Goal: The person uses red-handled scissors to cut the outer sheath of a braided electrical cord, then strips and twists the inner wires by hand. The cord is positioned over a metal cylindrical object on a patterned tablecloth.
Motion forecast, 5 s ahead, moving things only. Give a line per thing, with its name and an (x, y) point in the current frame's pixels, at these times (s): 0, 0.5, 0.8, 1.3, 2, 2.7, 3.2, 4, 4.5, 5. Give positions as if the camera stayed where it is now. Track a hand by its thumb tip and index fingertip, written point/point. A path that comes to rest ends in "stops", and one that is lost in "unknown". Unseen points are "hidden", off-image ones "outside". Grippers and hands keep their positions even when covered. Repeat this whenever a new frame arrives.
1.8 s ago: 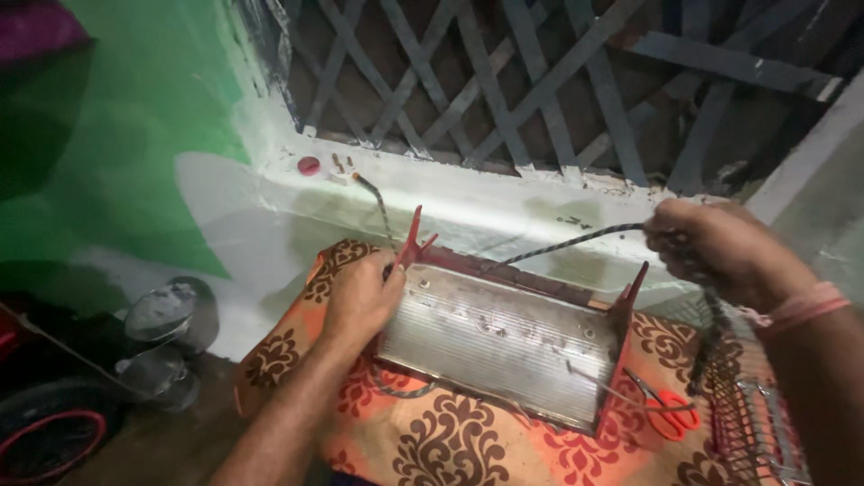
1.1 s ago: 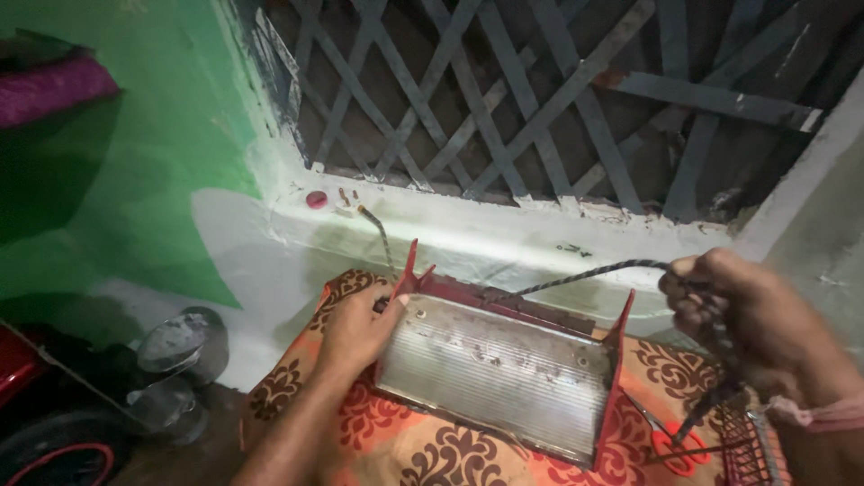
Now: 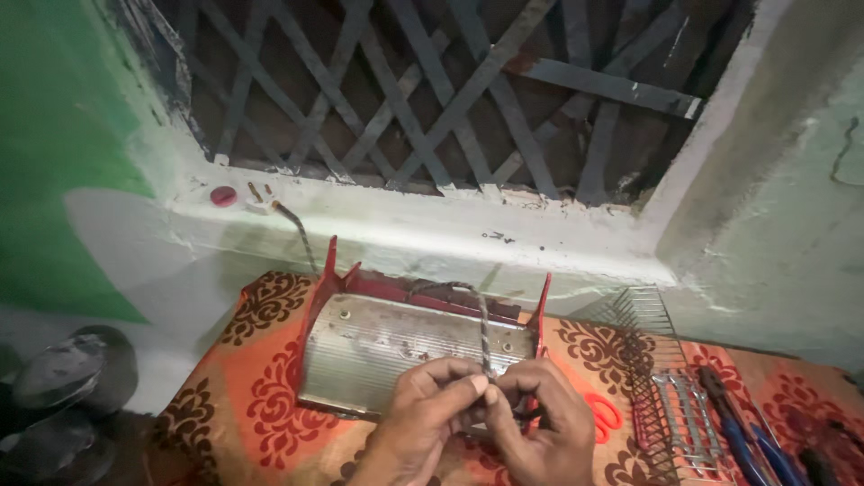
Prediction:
braided electrical cord: (486, 358) (449, 360) (449, 356) (444, 352) (453, 355) (460, 359) stops
red-handled scissors: (594, 410) (594, 410) (586, 405) (591, 400) (531, 449) (505, 429) (507, 429) (518, 424) (504, 419) (503, 422)
left hand: (476, 380)/(484, 377) (441, 381)/(453, 381) (438, 377)/(449, 376) (435, 374)/(445, 371) (449, 383)/(463, 376) (453, 384)/(465, 379) (453, 387)/(462, 385) (450, 382)/(458, 379) stops
right hand: (493, 391)/(503, 388) (610, 387)/(615, 374) (596, 418)/(612, 423) (592, 425)/(625, 426) (544, 475)/(541, 445) (513, 461)/(526, 435) (521, 467)/(536, 444) (537, 449)/(540, 417) (523, 456)/(537, 426) (519, 455)/(536, 426)

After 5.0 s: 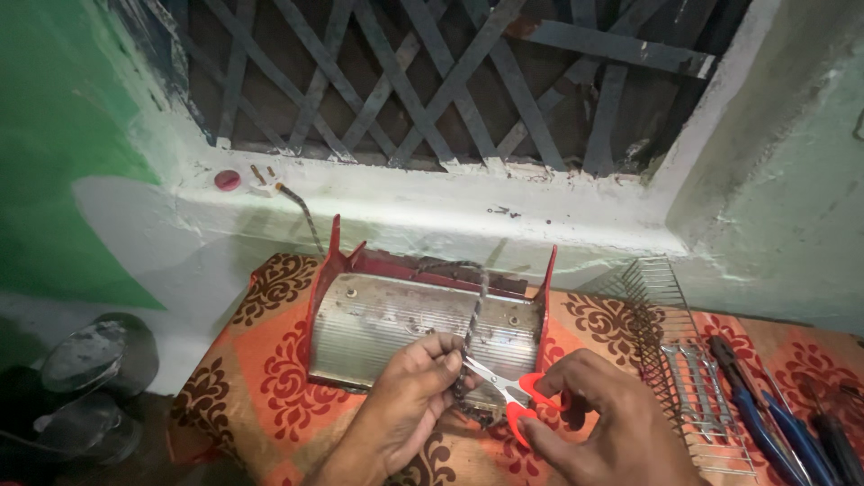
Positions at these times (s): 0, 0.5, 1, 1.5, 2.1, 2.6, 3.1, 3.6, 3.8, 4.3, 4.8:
braided electrical cord: (471, 332) (482, 334) (476, 329) (476, 330) (472, 329) (475, 329) (514, 344) (477, 328) stops
left hand: (457, 355)/(465, 352) (473, 362)/(481, 356) (461, 350)/(472, 345) (462, 351)/(472, 348) (461, 348)/(469, 346) (462, 350)/(470, 347) (490, 380)/(495, 370) (465, 349)/(470, 346) stops

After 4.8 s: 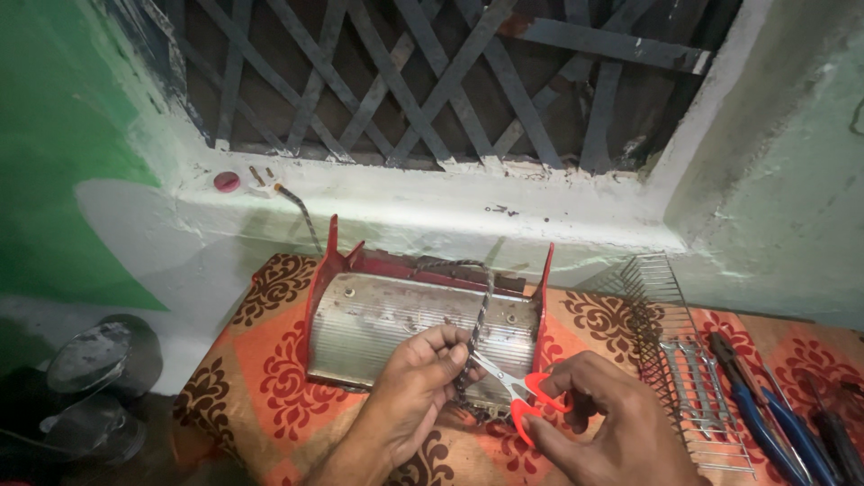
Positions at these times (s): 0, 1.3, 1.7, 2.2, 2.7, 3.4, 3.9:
right hand: (534, 425)/(548, 394) (534, 421)/(552, 394) (533, 422)/(549, 399) (527, 414)/(539, 406) (537, 430)/(551, 420) (528, 427)/(549, 414) (532, 420)/(552, 397)

